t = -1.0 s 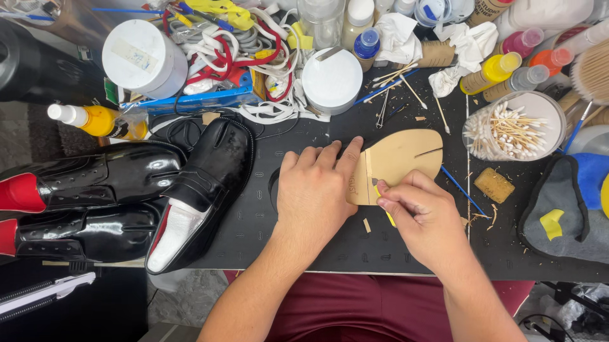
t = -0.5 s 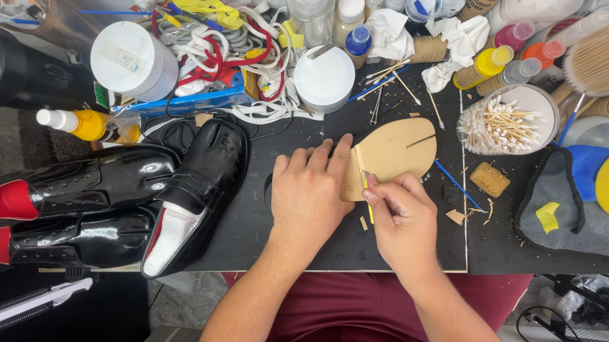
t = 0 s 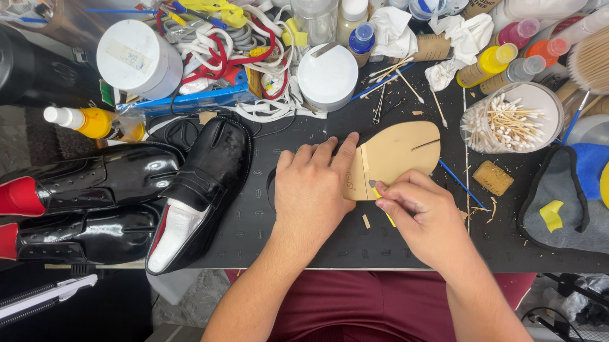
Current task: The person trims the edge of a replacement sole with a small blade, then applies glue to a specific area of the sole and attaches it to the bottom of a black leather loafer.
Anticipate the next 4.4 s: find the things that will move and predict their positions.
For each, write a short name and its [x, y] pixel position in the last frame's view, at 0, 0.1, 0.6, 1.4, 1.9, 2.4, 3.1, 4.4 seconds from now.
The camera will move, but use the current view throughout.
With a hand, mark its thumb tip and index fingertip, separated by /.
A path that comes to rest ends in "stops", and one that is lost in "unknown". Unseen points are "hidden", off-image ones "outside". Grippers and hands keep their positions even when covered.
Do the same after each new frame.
yellow-handled craft knife: [383, 203] [386, 199] [383, 183] [384, 185] [384, 187] [386, 191] [382, 183] [384, 189]
right hand: [382, 203]/[384, 202] [389, 205]/[382, 194] [386, 186]/[380, 177] [381, 190]/[382, 190] [382, 192]/[383, 191] [384, 195]/[387, 195] [389, 186]/[379, 176] [382, 192]/[385, 192]

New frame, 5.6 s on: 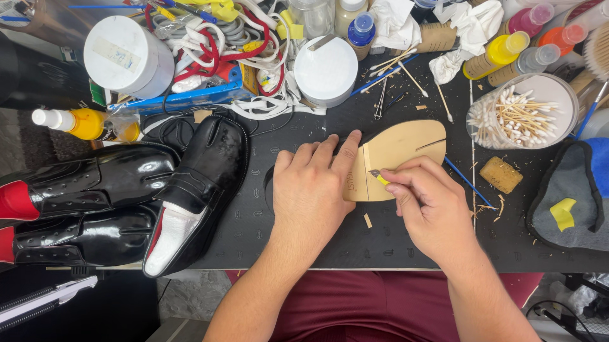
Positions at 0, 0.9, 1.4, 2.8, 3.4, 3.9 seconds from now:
yellow-handled craft knife: [385, 182] [387, 188] [389, 191] hidden [439, 169] [442, 158]
left hand: [345, 203]/[354, 130] [345, 201]/[355, 130] [343, 200]/[357, 132] [367, 185]/[356, 189] [364, 189]/[359, 194] [372, 226]/[360, 232]
right hand: [394, 186]/[383, 175] [384, 192]/[388, 192] [387, 197]/[389, 196] [409, 163]/[415, 161] [414, 155]/[420, 159] [419, 146]/[425, 145]

